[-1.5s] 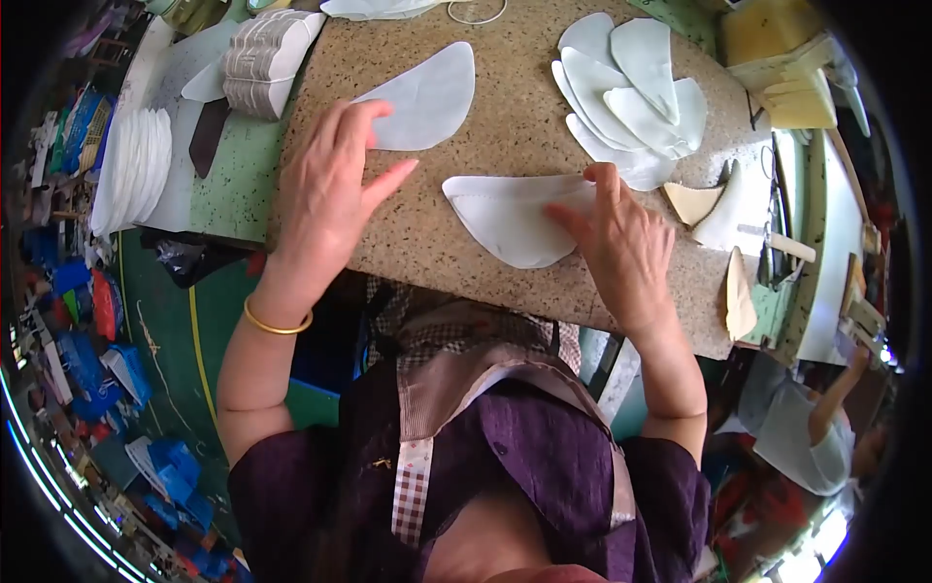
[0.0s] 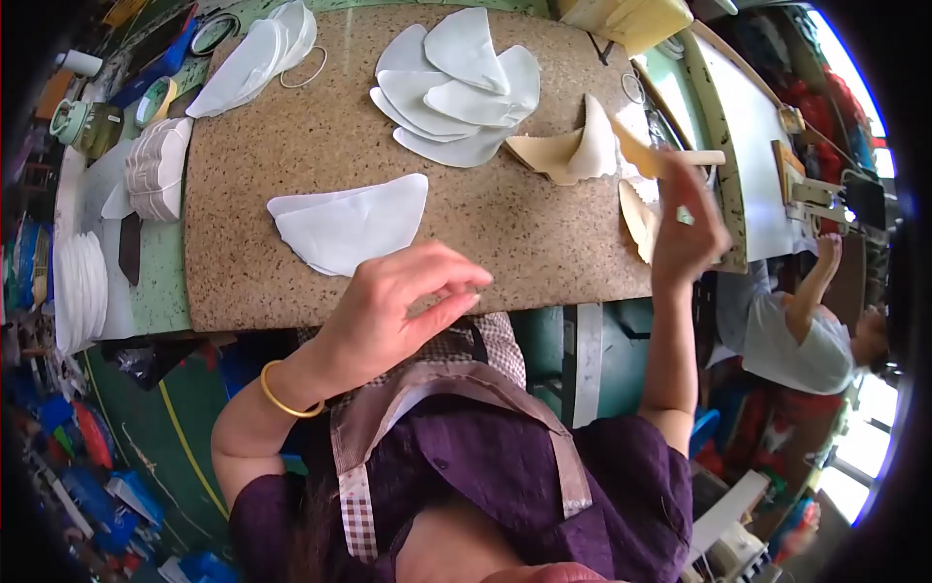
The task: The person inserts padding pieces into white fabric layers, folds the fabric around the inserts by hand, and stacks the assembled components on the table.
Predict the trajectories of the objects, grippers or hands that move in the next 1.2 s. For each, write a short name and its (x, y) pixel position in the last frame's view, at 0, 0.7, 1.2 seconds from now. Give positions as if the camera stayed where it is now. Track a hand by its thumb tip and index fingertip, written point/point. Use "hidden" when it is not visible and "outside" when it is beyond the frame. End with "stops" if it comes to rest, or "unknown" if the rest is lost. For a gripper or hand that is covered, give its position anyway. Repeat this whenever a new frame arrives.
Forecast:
white adhesive padding insert: (641, 152) (333, 255) (482, 189)
tan backing paper: (638, 150) (335, 200) (279, 417)
left hand: (469, 301)/(479, 281) (415, 231)/(404, 228) (260, 351)/(247, 329)
right hand: (656, 169)/(662, 154) (449, 238)/(446, 199) (562, 136)/(547, 142)

